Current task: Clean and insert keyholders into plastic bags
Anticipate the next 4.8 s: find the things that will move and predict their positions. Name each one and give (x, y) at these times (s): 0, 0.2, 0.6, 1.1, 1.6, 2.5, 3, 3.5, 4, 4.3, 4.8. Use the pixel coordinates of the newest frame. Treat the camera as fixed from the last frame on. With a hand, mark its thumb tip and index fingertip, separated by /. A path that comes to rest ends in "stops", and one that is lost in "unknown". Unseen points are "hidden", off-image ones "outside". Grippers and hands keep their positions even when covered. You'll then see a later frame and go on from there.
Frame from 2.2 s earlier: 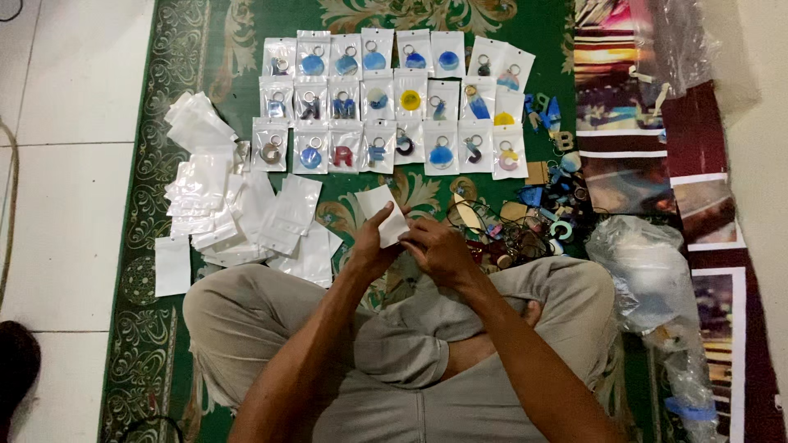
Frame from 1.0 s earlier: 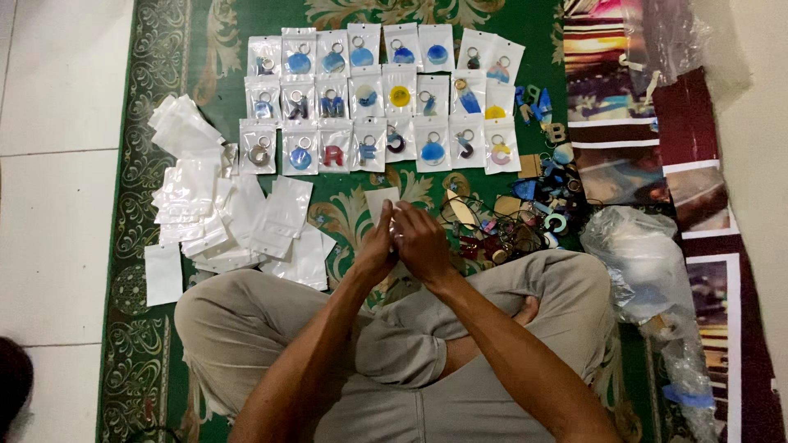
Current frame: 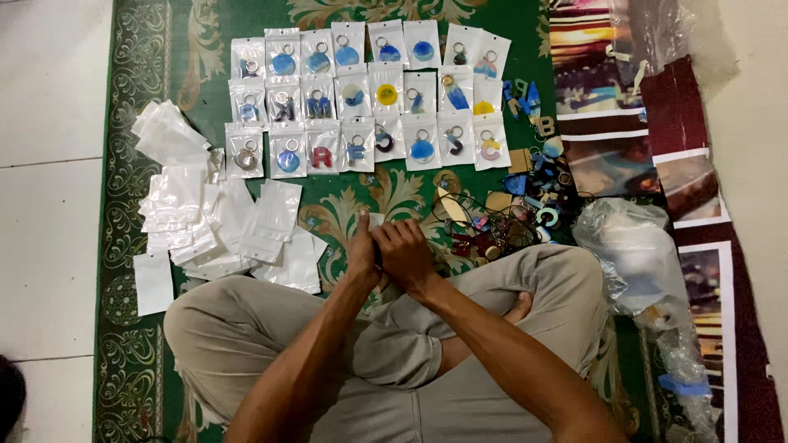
white plastic zip bag: (374, 223) (372, 221) (375, 231) (373, 229) (389, 237) (388, 233) stops
pink keyholder with metal ring: hidden hidden hidden hidden (446, 208) (414, 223) (410, 213) stops
left hand: (367, 213)/(382, 229) (356, 202)/(387, 221) (357, 198)/(380, 210) (392, 205)/(382, 209) (414, 220)/(410, 220) (409, 220)/(404, 223) (405, 215)/(401, 217) (397, 209)/(397, 217) (398, 208)/(399, 214) (400, 211)/(400, 214) (403, 217)/(396, 216)
right hand: (379, 235)/(377, 237) (378, 236)/(376, 234) (422, 224)/(424, 209) (484, 216)/(498, 218) (443, 207)/(444, 201) (414, 223)/(414, 209) (421, 208)/(426, 207) (413, 210)/(409, 214) (415, 208)/(410, 213) (412, 215)/(411, 207) (418, 211)/(413, 201)

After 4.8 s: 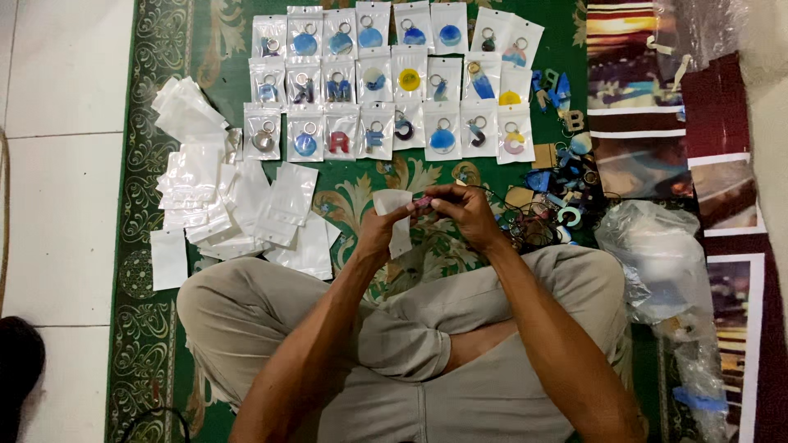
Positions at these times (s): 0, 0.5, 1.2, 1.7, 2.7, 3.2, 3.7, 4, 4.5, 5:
white plastic zip bag: (395, 220) (397, 216) (391, 216) (402, 208) (407, 210) (413, 213) (407, 212) (399, 220) (399, 219) (380, 196)
pink keyholder with metal ring: (421, 203) (420, 202) (416, 199) (426, 208) (430, 209) (434, 208) (436, 208) (447, 199) (431, 205) (421, 214)
left hand: (416, 206)/(409, 205) (421, 208)/(410, 204) (411, 198)/(406, 197) (425, 211)/(416, 208) (430, 218)/(427, 209) (428, 222)/(431, 207) (432, 224)/(428, 219) (421, 206)/(417, 221) (410, 200)/(405, 207) (363, 177)/(374, 191)
right hand: (432, 201)/(427, 190) (425, 205)/(423, 195) (427, 200)/(421, 200) (429, 195)/(427, 203) (440, 192)/(435, 186) (447, 187)/(438, 180) (450, 179)/(450, 185) (453, 182)/(447, 179) (437, 195)/(438, 194) (408, 217)/(416, 225)

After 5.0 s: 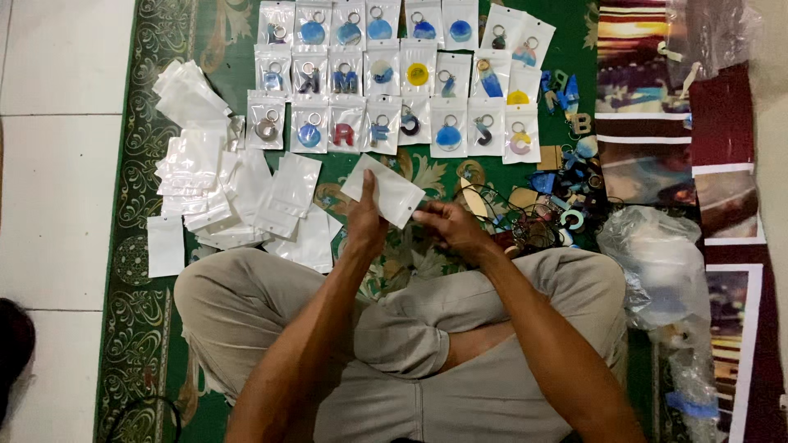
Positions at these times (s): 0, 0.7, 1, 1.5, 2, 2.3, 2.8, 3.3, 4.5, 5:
white plastic zip bag: (385, 191) (392, 189) (394, 190) (403, 190) (389, 198) (372, 195) (375, 196) (371, 197) (390, 192) (394, 193)
pink keyholder with metal ring: (426, 210) hidden hidden hidden hidden hidden (419, 213) (407, 212) (399, 200) (402, 200)
left hand: (369, 171)/(378, 185) (403, 188)/(398, 185) (409, 188)/(406, 192) (427, 197)/(424, 210) (422, 196)/(400, 190) (397, 185)/(386, 180) (396, 183)/(385, 183) (389, 183)/(380, 187) (416, 189)/(416, 184) (419, 198)/(408, 198)
right hand: (412, 214)/(420, 222) (420, 205)/(423, 210) (416, 205)/(424, 213) (415, 201)/(419, 216) (400, 216)/(406, 207) (434, 225)/(433, 208) (416, 206)/(426, 204) (409, 217)/(413, 207) (412, 208)/(427, 212) (420, 206)/(432, 210)

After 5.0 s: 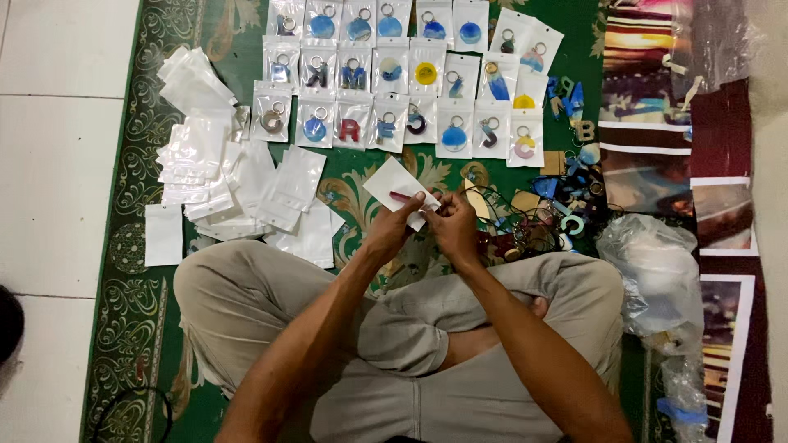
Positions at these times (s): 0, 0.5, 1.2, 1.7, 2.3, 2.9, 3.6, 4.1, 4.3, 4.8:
pink keyholder with metal ring: (406, 199) (389, 194) (407, 190) (413, 191) (416, 190) (411, 195) stops
left hand: (424, 198)/(412, 197) (410, 177)/(415, 186) (408, 189)/(400, 186) (417, 192)/(407, 187) (416, 192)/(407, 186) (411, 190)/(400, 185) (426, 196)/(411, 185) (424, 197)/(413, 188) (415, 201)/(408, 195) (417, 196)/(407, 196)
right hand: (425, 206)/(436, 211) (417, 206)/(421, 208) (424, 192)/(432, 199) (431, 193)/(433, 194) (432, 193)/(436, 193) (425, 195)/(429, 196) (425, 197)/(427, 192) (429, 199)/(432, 195) (427, 200)/(429, 194) (424, 201)/(426, 199)

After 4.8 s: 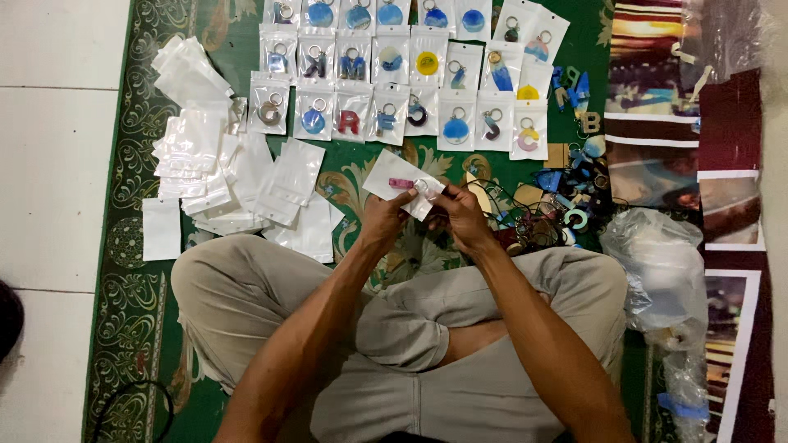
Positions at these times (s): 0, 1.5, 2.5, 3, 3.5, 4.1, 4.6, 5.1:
white plastic zip bag: (403, 185) (399, 187) (403, 190) (395, 186) (413, 185) (426, 214) (420, 211) (419, 214)
pink keyholder with metal ring: (406, 185) (398, 183) (401, 188) (392, 185) (413, 183) (421, 220) stops
left hand: (418, 189)/(408, 189) (410, 183)/(406, 192) (421, 196)/(404, 181) (414, 187)/(392, 181) (410, 183)/(400, 185) (431, 195)/(428, 192) (417, 188)/(417, 195) (419, 189)/(416, 194)
right hand: (425, 194)/(426, 192) (417, 201)/(424, 202) (425, 199)/(432, 197) (422, 192)/(424, 199) (433, 185)/(440, 192) (436, 188)/(435, 199) stops

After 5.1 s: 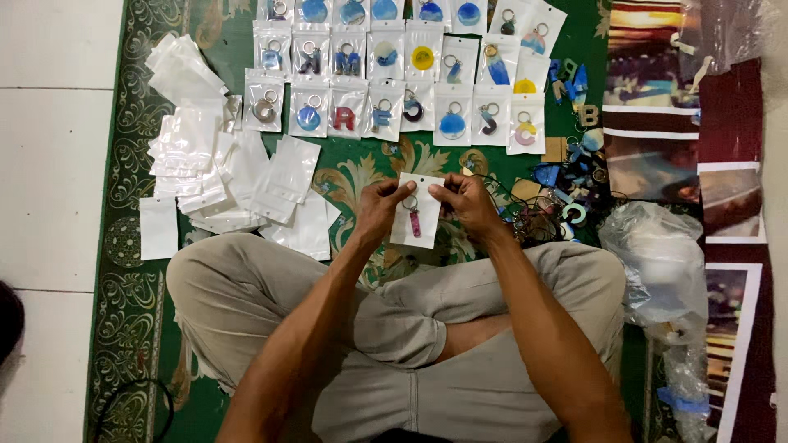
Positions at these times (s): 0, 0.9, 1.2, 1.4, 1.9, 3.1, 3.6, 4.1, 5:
white plastic zip bag: (416, 210) (420, 209) (420, 205) (417, 201) (411, 191) (370, 161) (325, 147) (310, 148) (291, 152)
pink keyholder with metal ring: (414, 218) (418, 217) (416, 213) (415, 209) (410, 201) (366, 164) (320, 151) (304, 149) (287, 155)
pile of empty white plastic bags: (224, 156) (224, 156) (224, 156) (224, 156) (224, 156) (216, 166) (208, 171) (191, 172) (185, 171)
left hand: (416, 186)/(413, 191) (414, 182)/(416, 193) (411, 177)/(411, 199) (403, 174)/(407, 193) (399, 171)/(404, 177) (324, 177)/(316, 165) (308, 191)/(288, 166) (268, 188)/(261, 185) (238, 189)/(218, 173)
right hand: (427, 185)/(438, 196) (428, 182)/(443, 194) (431, 178)/(444, 194) (437, 171)/(438, 189) (411, 195)/(422, 201) (364, 173)/(375, 166) (318, 156)/(332, 145) (304, 159)/(321, 148) (286, 163)/(310, 149)

